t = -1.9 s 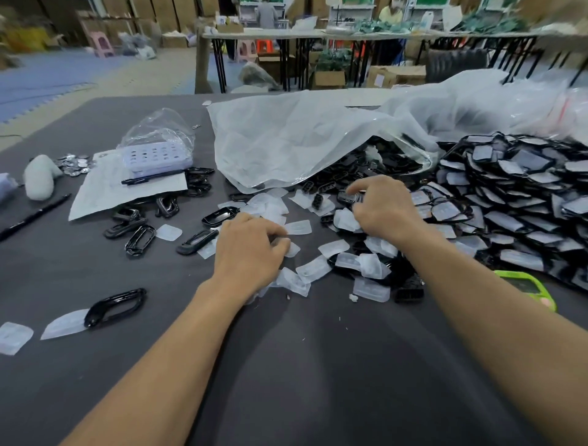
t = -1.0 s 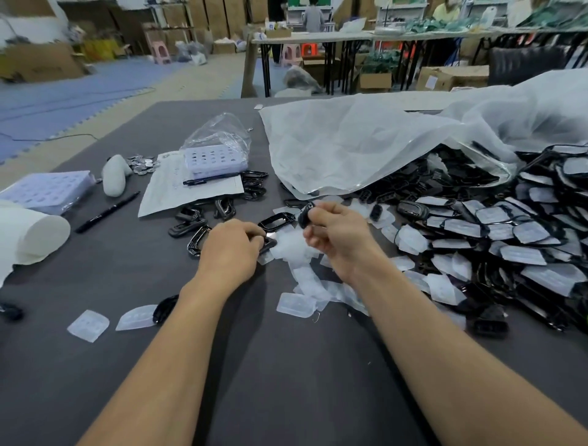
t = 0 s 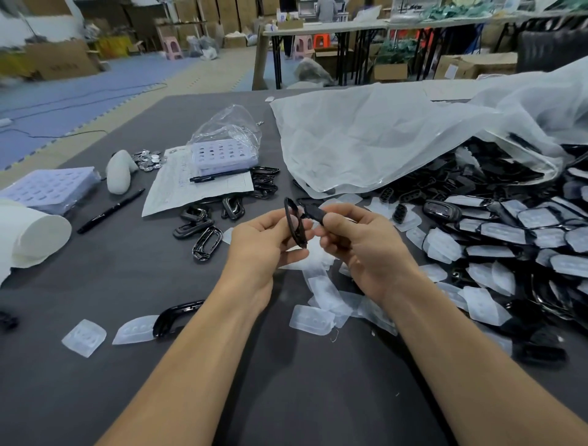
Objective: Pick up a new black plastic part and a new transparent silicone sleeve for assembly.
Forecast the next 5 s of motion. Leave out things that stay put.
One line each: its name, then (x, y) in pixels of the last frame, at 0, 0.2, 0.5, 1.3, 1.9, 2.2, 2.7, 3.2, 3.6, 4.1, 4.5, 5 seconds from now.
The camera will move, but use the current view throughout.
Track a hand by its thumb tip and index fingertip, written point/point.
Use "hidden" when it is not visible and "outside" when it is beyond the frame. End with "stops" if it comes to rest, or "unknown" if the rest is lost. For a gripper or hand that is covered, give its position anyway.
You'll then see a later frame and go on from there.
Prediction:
black oval plastic frame: (295, 223) (295, 223) (306, 219) (309, 224) (302, 231) (308, 229) (310, 221) (314, 225) (318, 215) (318, 216) (316, 215) (325, 226)
small black plastic insert: (314, 213) (308, 222) (311, 223) (311, 220) (305, 228) (308, 227) (310, 220) (315, 225) (319, 215) (319, 215) (316, 215) (325, 226)
left hand: (294, 218)/(305, 217) (296, 218)/(302, 215) (298, 221)/(296, 219) (306, 222)/(305, 208) (301, 226)/(306, 212) (303, 227)/(320, 229) (308, 224)/(316, 222) (308, 229)/(327, 215) (310, 234)/(321, 221) (310, 235)/(318, 217) (318, 234)/(323, 219) (327, 247)/(329, 219)
right hand: (321, 223)/(320, 214) (317, 230)/(318, 225) (324, 229)/(319, 226) (315, 230)/(317, 226) (310, 238)/(308, 243) (309, 242)/(320, 250) (314, 236)/(315, 242) (313, 238)/(319, 247) (316, 227)/(320, 240) (318, 233)/(317, 241) (318, 231)/(322, 240) (332, 215)/(333, 217)

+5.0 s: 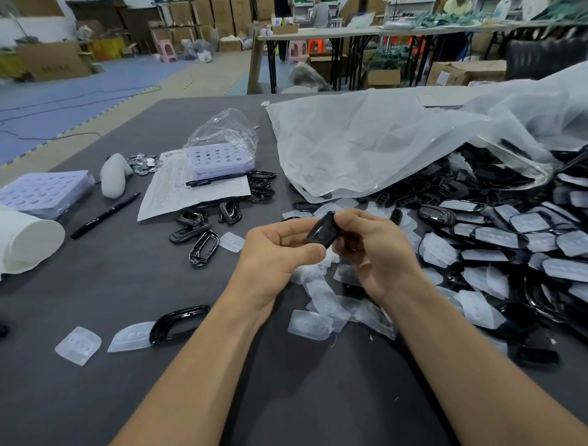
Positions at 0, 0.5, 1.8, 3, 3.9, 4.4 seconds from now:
black oval plastic frame: (323, 231) (309, 228) (277, 229) (301, 231) (304, 235) (314, 238)
small black plastic insert: (323, 231) (309, 228) (277, 227) (300, 230) (304, 233) (313, 236)
translucent silicone sleeve: hidden hidden (328, 226) (312, 221) (318, 233) (326, 234)
left hand: (326, 252)/(327, 224) (304, 232)/(319, 218) (276, 235)/(282, 217) (305, 235)/(313, 225) (301, 240)/(315, 228) (316, 239)/(332, 231)
right hand: (330, 219)/(332, 222) (324, 207)/(319, 236) (331, 220)/(328, 226) (317, 221)/(324, 225) (321, 225)/(314, 221) (325, 223)/(317, 216)

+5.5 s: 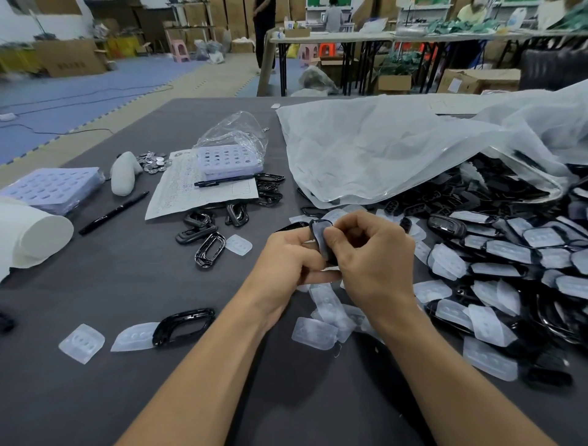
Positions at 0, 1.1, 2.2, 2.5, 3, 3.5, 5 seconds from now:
translucent silicone sleeve: (321, 235) (316, 244) (326, 232) (326, 238) (326, 242) (326, 241) (324, 250)
left hand: (323, 272)/(338, 252) (309, 235)/(320, 227) (316, 238)/(325, 223) (317, 248)/(319, 237) (311, 243)/(315, 237) (313, 237)/(321, 238) (313, 250)/(329, 243)
right hand: (326, 225)/(330, 233) (328, 242)/(323, 242) (331, 238)/(327, 220) (336, 233)/(328, 225) (333, 234)/(328, 233) (336, 231)/(325, 230) (337, 246)/(326, 239)

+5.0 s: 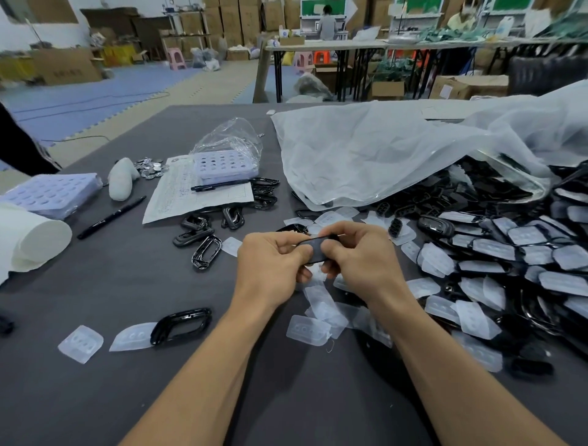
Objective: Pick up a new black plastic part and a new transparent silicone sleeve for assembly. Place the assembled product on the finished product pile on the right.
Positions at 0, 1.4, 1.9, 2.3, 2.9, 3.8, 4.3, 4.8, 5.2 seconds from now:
black oval plastic frame: hidden hidden (373, 221) (330, 263) (336, 263) (252, 212) (262, 223) (282, 229) (294, 234)
left hand: (306, 249)/(321, 242) (337, 273)/(341, 278) (336, 265)/(348, 269) (293, 222)/(297, 225) (327, 257)/(330, 251) (244, 227)/(238, 216) (250, 231)/(246, 216) (267, 229)/(271, 218) (280, 235)/(289, 225)
right hand: (329, 246)/(318, 239) (437, 230)/(424, 219) (385, 228)/(356, 211) (328, 244)/(325, 236) (360, 223)/(359, 230) (322, 230)/(302, 223) (331, 202)/(322, 185) (384, 200)/(385, 204) (414, 198)/(392, 194)

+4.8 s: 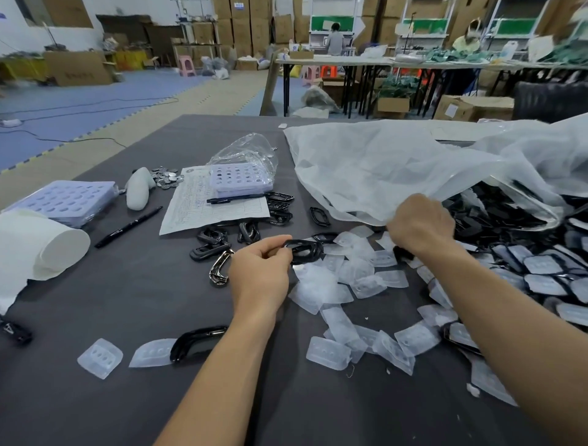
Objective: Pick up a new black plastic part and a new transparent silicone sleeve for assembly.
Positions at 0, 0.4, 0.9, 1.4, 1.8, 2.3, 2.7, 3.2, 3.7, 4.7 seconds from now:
black oval plastic frame: (301, 249) (313, 255) (341, 259) (331, 248) (340, 255) (343, 263) (339, 257) (338, 260) (335, 268) (334, 254)
small black plastic insert: hidden hidden (357, 256) (353, 250) (349, 259) (353, 248) (345, 259) (340, 261) (336, 268) (337, 255)
left hand: (286, 248)/(291, 237) (299, 254)/(309, 245) (326, 255)/(326, 248) (316, 251)/(314, 244) (322, 254)/(324, 244) (330, 264)/(334, 241) (327, 259)/(321, 233) (327, 262)/(320, 239) (332, 271)/(330, 247) (331, 259)/(333, 246)
right hand: (401, 222)/(401, 227) (432, 223)/(408, 217) (353, 257)/(353, 243) (360, 257)/(357, 251) (355, 261)/(347, 253) (361, 258)/(358, 251) (351, 266)/(348, 261) (358, 256)/(341, 260) (342, 276)/(336, 270) (348, 259)/(347, 265)

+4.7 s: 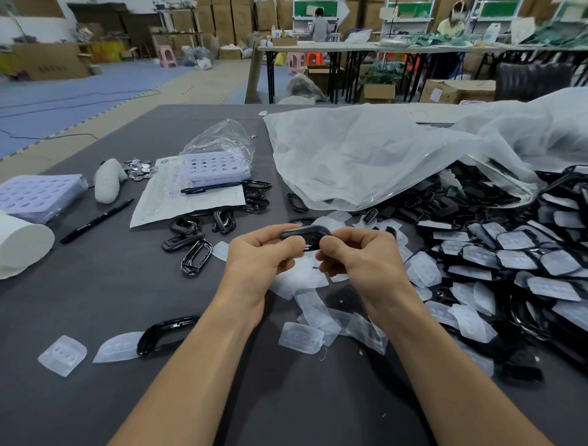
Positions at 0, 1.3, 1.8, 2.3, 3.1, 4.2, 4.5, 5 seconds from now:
black oval plastic frame: (306, 237) (313, 238) (321, 225) (287, 249) (298, 256) (308, 259) (303, 245) (315, 247)
small black plastic insert: (309, 238) (314, 238) (321, 225) (287, 248) (298, 255) (308, 258) hidden hidden
translucent silicone sleeve: hidden hidden hidden (352, 261) (330, 235) (324, 239) (308, 245) (313, 243)
left hand: (303, 243)/(304, 229) (316, 248)/(315, 241) (300, 219)/(306, 235) (283, 255)/(290, 237) (296, 253)/(301, 243) (302, 255)/(312, 240) (300, 262)/(316, 237) (311, 251)/(317, 230)
right hand: (321, 242)/(319, 248) (326, 236)/(325, 239) (331, 230)/(324, 225) (353, 259)/(339, 258) (334, 237)/(326, 243) (327, 236)/(328, 238) (309, 249)/(301, 243) (320, 236)/(324, 244)

